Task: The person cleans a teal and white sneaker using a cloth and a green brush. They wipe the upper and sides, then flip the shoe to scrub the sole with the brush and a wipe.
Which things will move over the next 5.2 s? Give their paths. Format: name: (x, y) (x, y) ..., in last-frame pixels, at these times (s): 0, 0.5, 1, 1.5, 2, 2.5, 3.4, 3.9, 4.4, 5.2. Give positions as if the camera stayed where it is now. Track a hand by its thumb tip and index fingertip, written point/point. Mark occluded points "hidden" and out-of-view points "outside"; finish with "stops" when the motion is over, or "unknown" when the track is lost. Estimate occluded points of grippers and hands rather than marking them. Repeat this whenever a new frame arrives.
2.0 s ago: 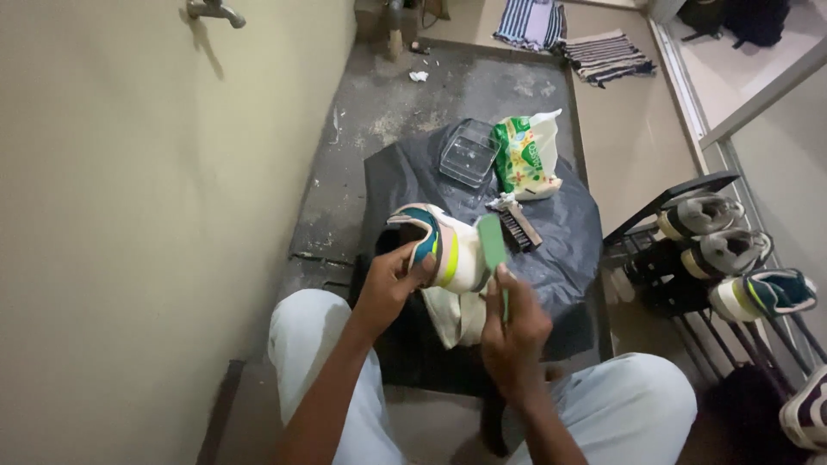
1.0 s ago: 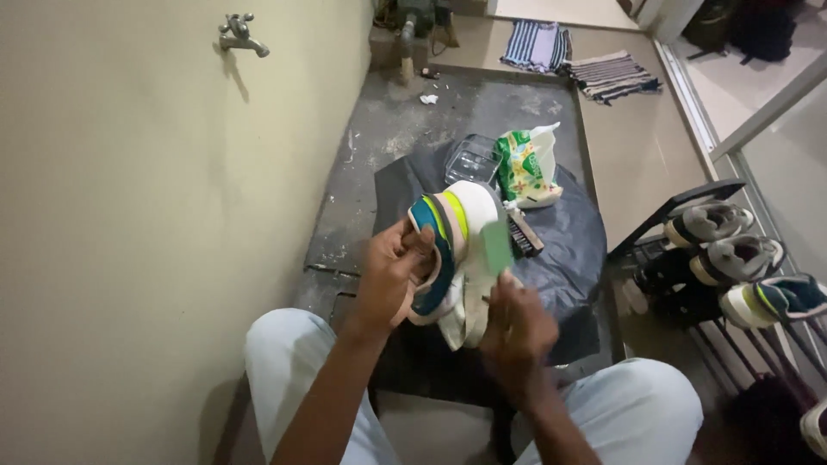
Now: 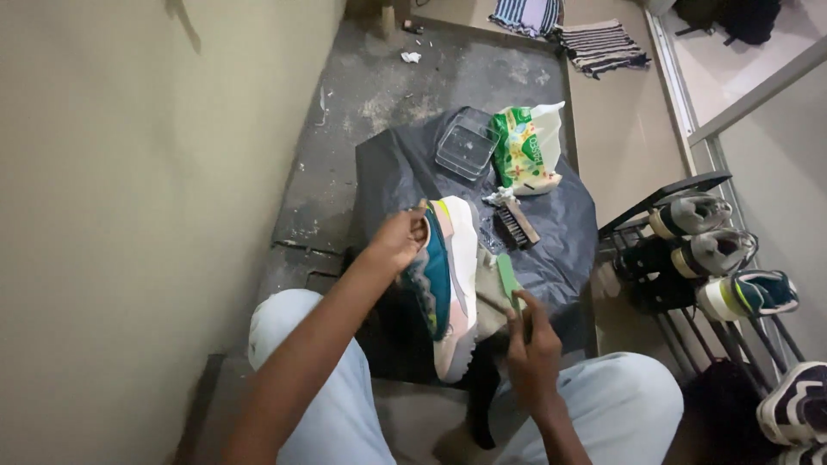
teal and white sneaker: (446, 287) (444, 280) (446, 282) (447, 284) (447, 285) (446, 285) (424, 260) (348, 258) (343, 269) (384, 300)
green plastic brush: (512, 289) (471, 225) (466, 215) (466, 216) (469, 220) (473, 240) (552, 269) (517, 274) stops
beige cloth: (490, 297) (490, 297) (490, 297) (490, 297) (490, 297) (490, 297) (490, 297) (490, 297) (442, 279) (447, 297)
left hand: (425, 209)/(432, 212) (434, 215)/(427, 229) (434, 214)/(423, 230) (436, 216)/(424, 229) (436, 213)/(427, 231) (435, 213)/(425, 228) (408, 192)/(399, 215) (333, 188)/(338, 198) (344, 205)/(335, 231) (420, 257)/(400, 270)
right hand: (513, 316)/(514, 294) (484, 254)/(480, 240) (477, 242)/(471, 230) (478, 246)/(472, 229) (480, 250)/(470, 237) (480, 277)/(475, 254) (563, 286)/(563, 285) (501, 293)/(500, 292) (423, 250)/(425, 248) (432, 233)/(426, 221)

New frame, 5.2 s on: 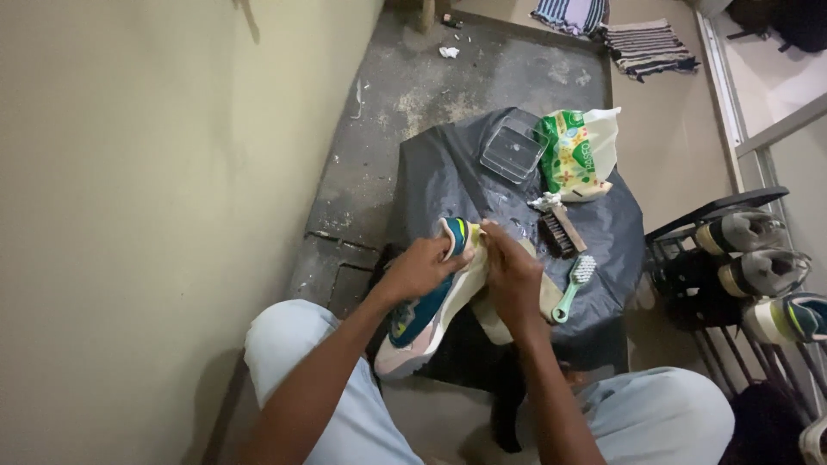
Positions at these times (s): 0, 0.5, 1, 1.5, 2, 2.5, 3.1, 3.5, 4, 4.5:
teal and white sneaker: (433, 300) (430, 281) (450, 281) (447, 269) (443, 246) (420, 237) (460, 253) (481, 268) (489, 264) (488, 260)
green plastic brush: (572, 287) (572, 287) (572, 287) (572, 287) (572, 287) (572, 287) (575, 278) (580, 279) (582, 173) (528, 144)
beige cloth: (507, 304) (512, 288) (510, 304) (508, 288) (504, 296) (493, 280) (539, 284) stops
left hand: (471, 259)/(451, 271) (456, 212)/(440, 246) (475, 214)/(456, 249) (465, 202)/(453, 238) (446, 191)/(440, 210) (402, 167)/(412, 186) (456, 182)/(462, 197) (500, 204)/(488, 205) (504, 233)/(482, 217) (504, 236)/(479, 216)
right hand: (486, 237)/(481, 224) (452, 297)/(447, 279) (487, 276)/(476, 278) (470, 279)/(467, 272) (467, 332)/(463, 319) (515, 236)/(514, 231) (559, 302)/(572, 305) (561, 304)/(574, 302) (582, 199)/(580, 198) (538, 163)/(538, 161)

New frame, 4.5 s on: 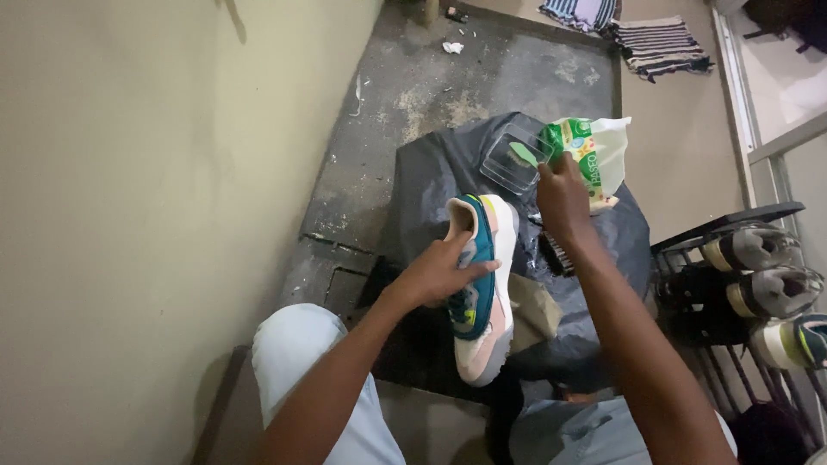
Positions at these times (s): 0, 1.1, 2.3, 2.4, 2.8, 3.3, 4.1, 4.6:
green plastic brush: (530, 159) (553, 155) (542, 371) (542, 368) (534, 329) (540, 356) (536, 351) (530, 281)
left hand: (499, 264)/(475, 237) (500, 281)/(475, 244) (504, 262)/(485, 255) (502, 261)/(484, 254) (503, 262)/(487, 251) (503, 259)/(488, 252) (503, 262)/(484, 244) (499, 255)/(476, 233)
right hand: (540, 175)/(540, 174) (567, 167)/(573, 143) (544, 420)/(554, 376) (544, 414)/(549, 372) (541, 377)/(542, 330) (554, 402)/(549, 356) (542, 391)/(537, 354) (529, 311)/(525, 277)

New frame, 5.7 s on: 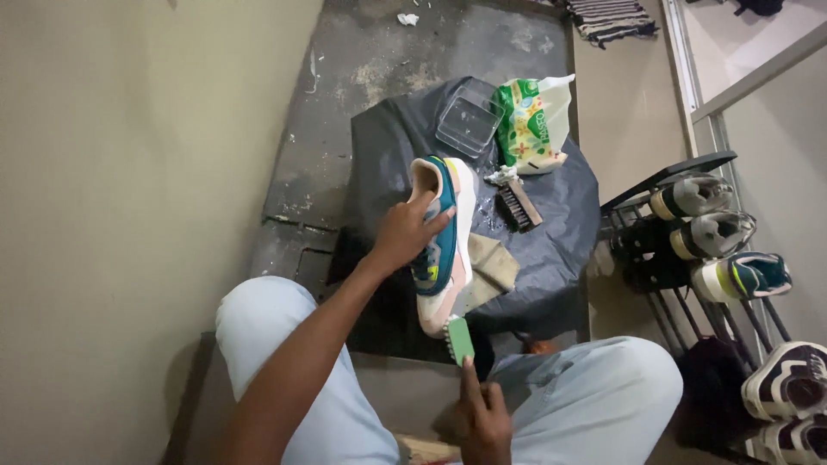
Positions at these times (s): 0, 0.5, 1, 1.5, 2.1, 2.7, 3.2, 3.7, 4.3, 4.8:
teal and white sneaker: (443, 245) (444, 246) (445, 245) (444, 246) (381, 198) (364, 195) (381, 203) (382, 197) (395, 202) (387, 198)
green plastic brush: (463, 351) (462, 354) (465, 349) (466, 346) (558, 254) (549, 256) stops
beige cloth: (491, 269) (491, 269) (491, 269) (491, 269) (491, 269) (439, 272) (387, 278) (428, 283) (437, 275) (456, 276)
left hand: (450, 211)/(438, 211) (452, 212)/(445, 203) (453, 210)/(443, 204) (454, 213)/(441, 211) (377, 152)/(366, 173) (350, 147)/(338, 141) (369, 156)/(366, 165) (363, 149)/(367, 168) (372, 155)/(367, 155) (363, 153)/(369, 172)
right hand: (467, 393)/(467, 363) (458, 398)/(466, 369) (465, 389)/(466, 362) (468, 383)/(468, 358) (562, 272)/(565, 259) (423, 233)/(429, 220) (436, 239)/(427, 208) (438, 299)/(427, 263) (462, 237)/(454, 210) (442, 293)/(435, 257)

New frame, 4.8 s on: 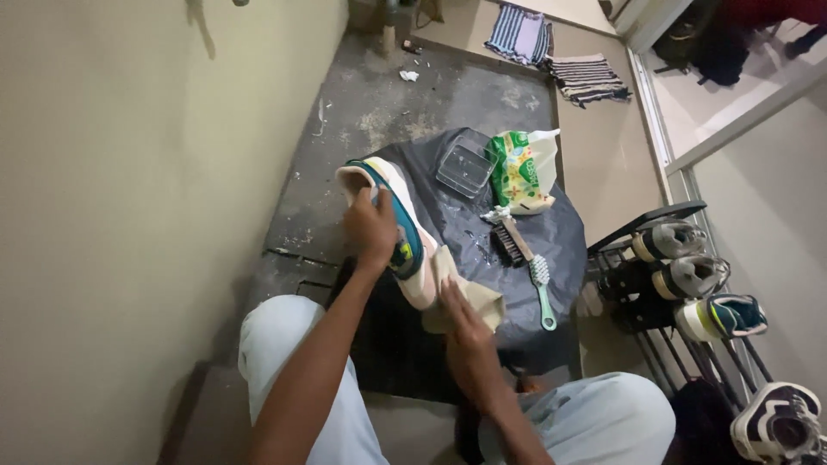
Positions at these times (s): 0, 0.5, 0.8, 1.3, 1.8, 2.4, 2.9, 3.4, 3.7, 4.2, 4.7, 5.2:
teal and white sneaker: (397, 230) (401, 221) (402, 227) (403, 217) (408, 224) (428, 212) (467, 242) (515, 260) (527, 269) (516, 262) (489, 265) (418, 222)
beige cloth: (465, 297) (462, 304) (462, 282) (460, 295) (491, 277) (476, 281) stops
left hand: (377, 189)/(382, 206) (365, 180)/(374, 196) (381, 184)/(385, 204) (364, 179)/(363, 209) (398, 210)/(388, 208) (397, 211)/(390, 208) (429, 239)/(433, 236) (471, 277)/(431, 238) (524, 327)/(485, 246) (466, 269)/(468, 244) (471, 266)/(456, 216) (436, 202)/(436, 204)
right hand: (447, 319)/(441, 284) (500, 316)/(491, 301) (483, 277)/(477, 244) (478, 326)/(472, 296) (547, 256)/(558, 235) (449, 280)/(450, 248) (486, 291)/(469, 240) (533, 273)/(521, 259) (511, 285)/(540, 275) (550, 286)/(540, 268) (534, 287)/(519, 263) (523, 237)/(528, 240)

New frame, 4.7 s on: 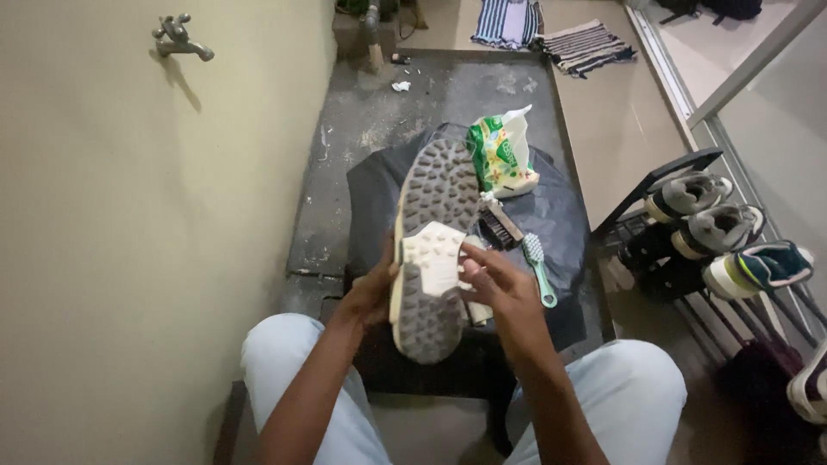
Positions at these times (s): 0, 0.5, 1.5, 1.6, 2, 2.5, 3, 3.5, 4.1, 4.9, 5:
teal and white sneaker: (434, 249) (366, 221) (355, 222) (358, 223) (355, 217) (355, 220) (362, 219) (357, 210) (345, 203) (421, 258) (433, 272)
wooden brush with dark bristles: (500, 225) (500, 225) (515, 216) (515, 215) (502, 153) (454, 149) (454, 152) (454, 148) (468, 150) (488, 156) (487, 172)
left hand: (412, 252)/(408, 209) (369, 199)/(388, 202) (337, 204)/(377, 221) (335, 204)/(375, 221) (314, 195)/(365, 215) (308, 205)/(355, 223) (313, 221)/(345, 219) (312, 213)/(351, 205) (299, 195)/(341, 197) (376, 275)/(403, 213) (399, 287)/(418, 229)
right hand: (469, 261)/(464, 242) (503, 220)/(511, 222) (503, 222)/(515, 204) (506, 222)/(518, 203) (484, 162)/(498, 148) (444, 154)/(453, 149) (445, 154)/(451, 153) (442, 151)/(449, 149) (457, 153)/(466, 151) (471, 160)/(463, 126) (474, 179)/(469, 147)

